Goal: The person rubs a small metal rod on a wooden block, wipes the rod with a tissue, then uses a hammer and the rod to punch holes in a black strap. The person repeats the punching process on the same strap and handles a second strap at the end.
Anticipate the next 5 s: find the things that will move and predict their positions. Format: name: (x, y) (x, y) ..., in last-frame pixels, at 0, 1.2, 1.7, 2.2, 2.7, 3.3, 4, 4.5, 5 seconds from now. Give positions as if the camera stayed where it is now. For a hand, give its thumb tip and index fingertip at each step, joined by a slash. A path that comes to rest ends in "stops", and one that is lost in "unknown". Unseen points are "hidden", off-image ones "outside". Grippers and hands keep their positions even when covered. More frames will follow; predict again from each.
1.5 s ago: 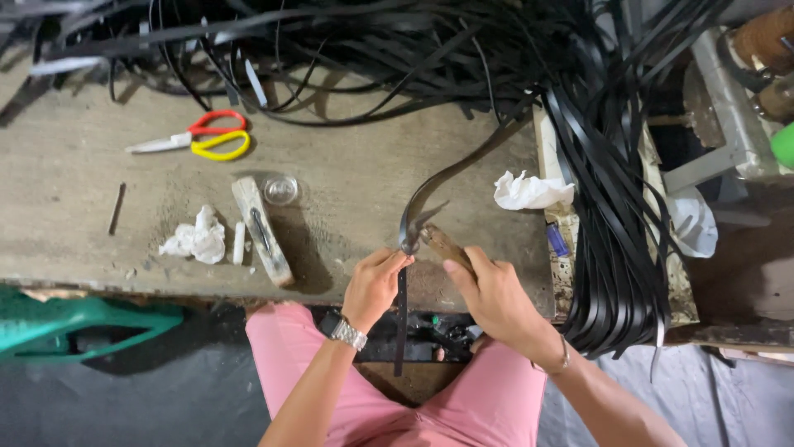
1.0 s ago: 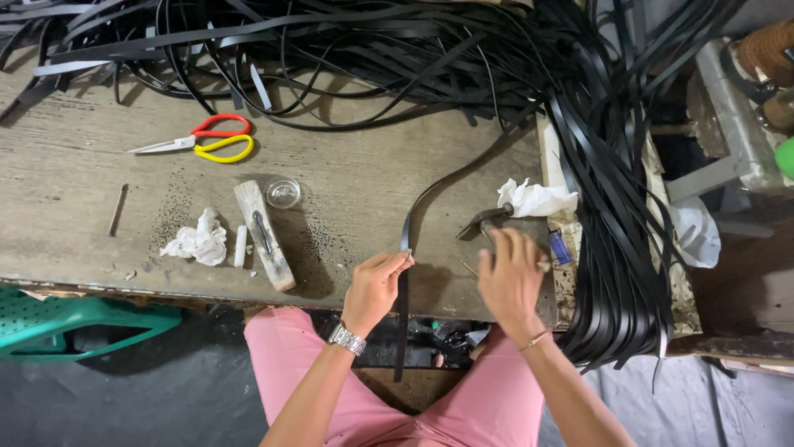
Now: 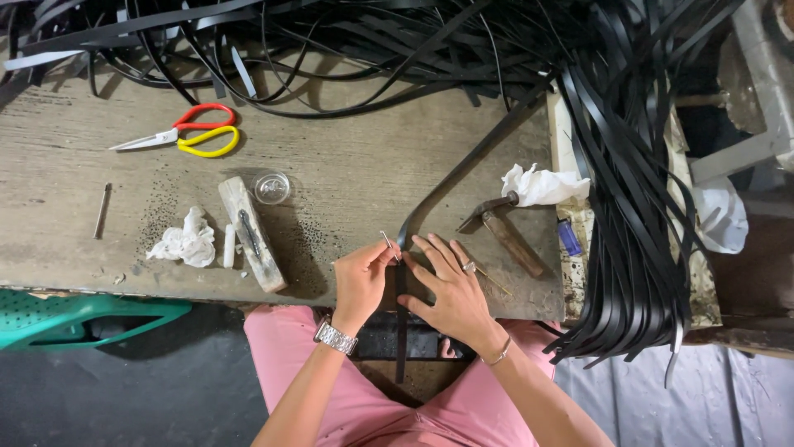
wooden-handled hammer: (501, 231) (438, 249) (451, 249) (510, 230) stops
small metal punch rod: (390, 243) (404, 258) (405, 257) (404, 253) (371, 279) (394, 329) (401, 339) (410, 343) (374, 329)
long black strap: (438, 189) (442, 188) (443, 188) (445, 182) (443, 183) (433, 179) (424, 162) (404, 162) (408, 150)
left hand: (391, 245)/(399, 253) (393, 261)/(404, 262) (394, 262)/(405, 263) (395, 261)/(407, 261) (375, 286)/(388, 295) (407, 342)/(414, 347) (399, 346)/(407, 346) (405, 354)/(406, 357) (379, 337)/(381, 335)
right hand: (395, 298)/(405, 258) (443, 283)/(460, 276) (452, 282)/(468, 284) (448, 263)/(450, 238) (400, 285)/(406, 249) (401, 240)/(404, 226) (382, 233)/(373, 235) (410, 286)/(393, 267) (400, 302)/(396, 262)

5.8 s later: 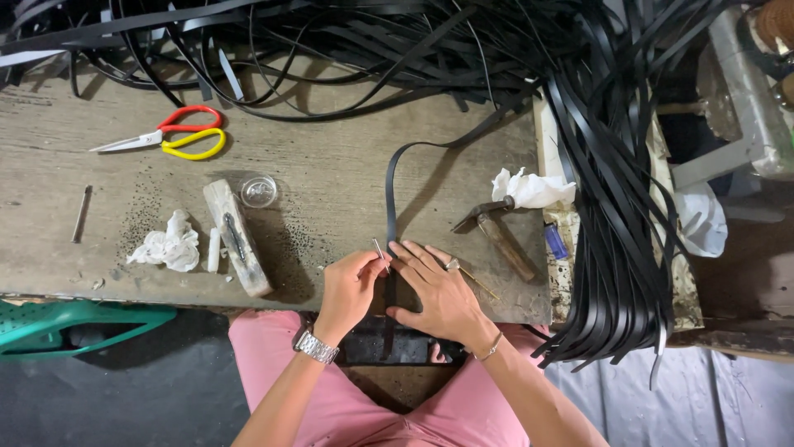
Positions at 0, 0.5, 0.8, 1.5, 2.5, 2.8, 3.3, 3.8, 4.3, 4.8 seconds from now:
wooden-handled hammer: (498, 235) (498, 235) (498, 235) (498, 235) (466, 259) (452, 266) (482, 239) (495, 235) stops
small metal punch rod: (380, 252) (381, 253) (385, 256) (384, 255) (397, 266) (398, 267) (396, 268) (395, 266) (375, 248) (379, 250)
left hand: (382, 258)/(388, 263) (386, 260)/(390, 264) (389, 264)/(393, 268) (386, 263)/(393, 267) (391, 277)/(397, 272) (388, 276)/(399, 273) (391, 277)/(398, 273) (392, 273)/(397, 273) (377, 251)/(385, 258) (381, 255)/(388, 260)
right hand: (384, 313)/(388, 261) (386, 310)/(390, 261) (386, 311)/(391, 262) (386, 312)/(391, 262) (467, 283)/(472, 283) (458, 296)/(464, 295) (483, 259)/(500, 240) (388, 291)/(394, 254) (386, 297)/(389, 262) (388, 298)/(390, 261)

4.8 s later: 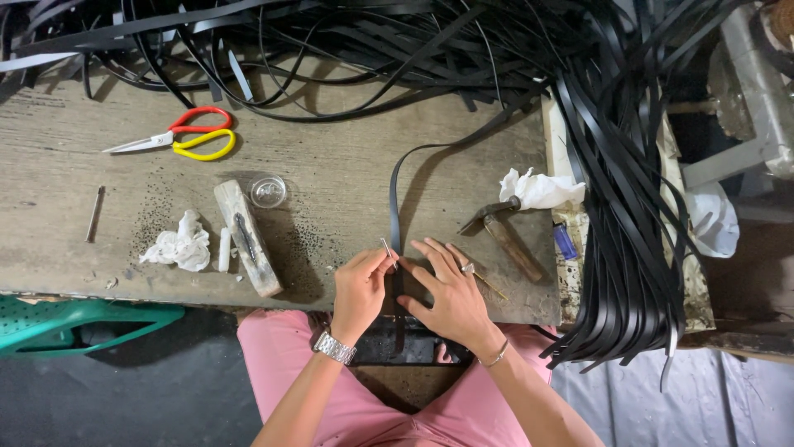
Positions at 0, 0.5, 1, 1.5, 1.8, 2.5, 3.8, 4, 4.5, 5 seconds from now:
wooden-handled hammer: (505, 235) (505, 235) (503, 231) (485, 264) (470, 246) (495, 235) (479, 245) (436, 261) (471, 244) (497, 232)
small metal punch rod: (388, 251) (393, 253) (402, 259) (402, 261) (402, 260) (366, 244) (402, 261) (401, 263) (401, 261) (396, 257)
left hand: (390, 256)/(397, 261) (389, 262)/(399, 263) (394, 268)/(402, 266) (393, 268)/(402, 267) (392, 271)/(404, 268) (367, 246)/(378, 253) (394, 268)/(403, 264) stops
right hand: (397, 299)/(399, 261) (396, 300)/(400, 263) (492, 250)/(510, 256) (440, 292)/(452, 274) (463, 269)/(478, 254) (394, 295)/(400, 259) (466, 265)/(478, 265) (434, 290)/(453, 288) (463, 266)/(479, 254) (397, 293)/(405, 267)

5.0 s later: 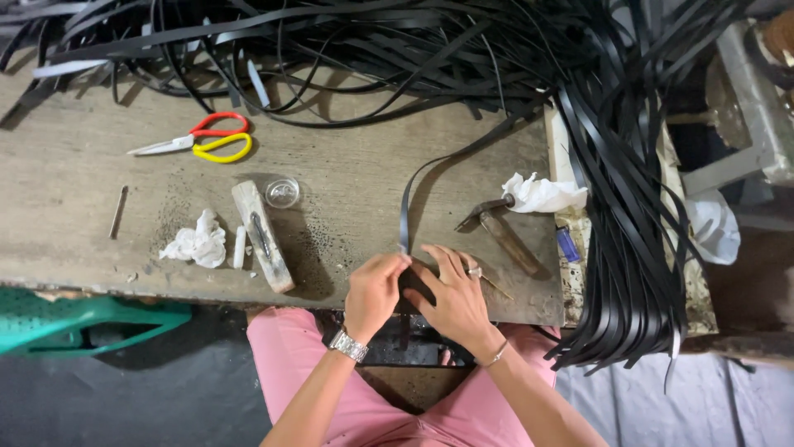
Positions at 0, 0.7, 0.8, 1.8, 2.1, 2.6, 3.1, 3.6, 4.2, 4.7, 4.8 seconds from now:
small metal punch rod: (404, 256) (405, 341) (409, 337) (401, 279) (398, 260) (398, 260) (398, 260) (387, 270) (409, 320) (429, 339) (436, 329)
long black strap: (419, 170) (421, 181) (419, 186) (506, 213) (519, 254) (484, 141) outside hidden hidden hidden hidden
left hand: (400, 264)/(410, 266) (407, 340)/(416, 343) (412, 341)/(423, 342) (460, 287)/(480, 257) (534, 191)/(550, 186) outside (180, 132)/(163, 88) (277, 322)/(282, 313) (400, 334)/(409, 323) (423, 338)/(430, 329) (408, 338)/(418, 329)
right hand: (405, 291)/(413, 266) (413, 282)/(408, 265) (410, 288)/(406, 271) (492, 317)/(472, 311) (610, 417)/(586, 398) (769, 255)/(743, 273) (496, 214)/(498, 200) (397, 269)/(394, 266) (426, 325)/(421, 337) (441, 358)/(435, 358) (441, 354)/(433, 356)

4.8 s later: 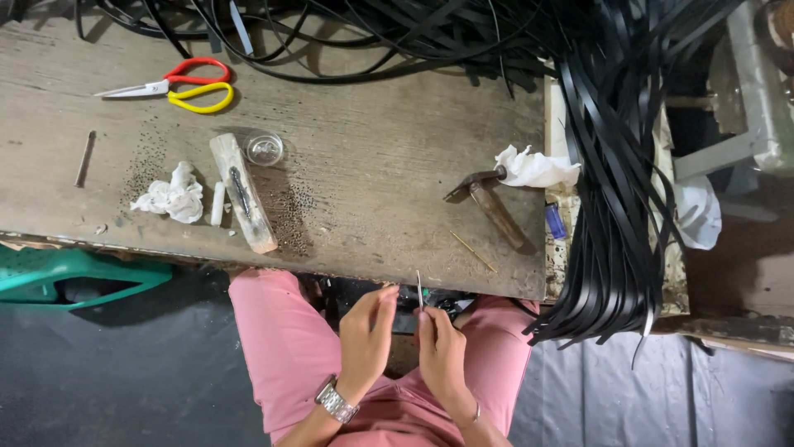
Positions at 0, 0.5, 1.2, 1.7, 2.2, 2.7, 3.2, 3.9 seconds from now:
small metal punch rod: (419, 294) (394, 302) (269, 321) (256, 324) (248, 331) (236, 328) (239, 330) (241, 325)
left hand: (391, 300)/(400, 293) (403, 313)/(410, 312) (278, 321)/(303, 330) (266, 325)/(290, 330) (258, 328)/(281, 332) (248, 326)/(271, 329) stops
right hand: (423, 319)/(415, 321) (407, 329)/(400, 333) (306, 280)/(337, 229) (304, 268)/(326, 213) (285, 259)/(299, 197) (286, 286)/(310, 240) (279, 282)/(290, 228) (356, 354)/(346, 335)

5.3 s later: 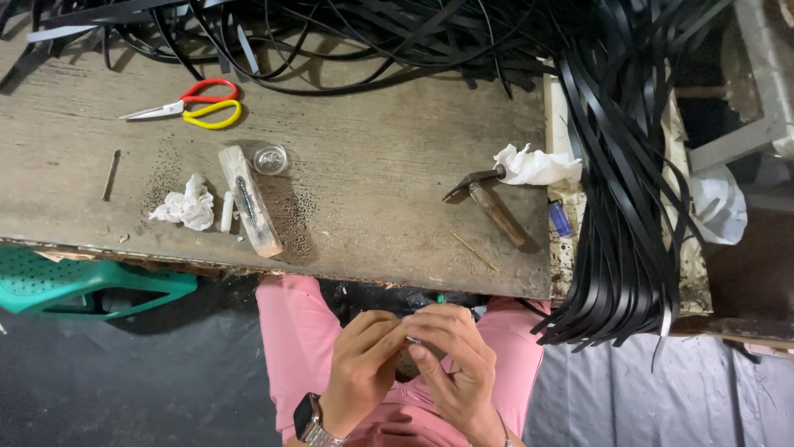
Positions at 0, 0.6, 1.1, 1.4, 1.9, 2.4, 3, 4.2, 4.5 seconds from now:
small metal punch rod: (408, 338) (395, 330) (374, 331) (378, 333) (368, 329) (377, 331) (379, 334) (379, 341) (380, 340)
thin wooden stick: (473, 250) (473, 250) (474, 244) (478, 250) (461, 283) (423, 341) stops
left hand: (403, 332)/(410, 327) (395, 333)/(407, 334) (377, 333)/(394, 331) (382, 335)/(391, 330) (373, 333)/(385, 326) (378, 334)/(388, 324) (385, 337)/(392, 326) (391, 341)/(393, 334) (392, 342)/(394, 330)
right hand: (412, 348)/(407, 330) (430, 309)/(428, 296) (484, 259)/(484, 260) (488, 264)/(486, 270) (470, 286)/(462, 286) (427, 349)/(428, 338) (422, 348)/(422, 342) stops

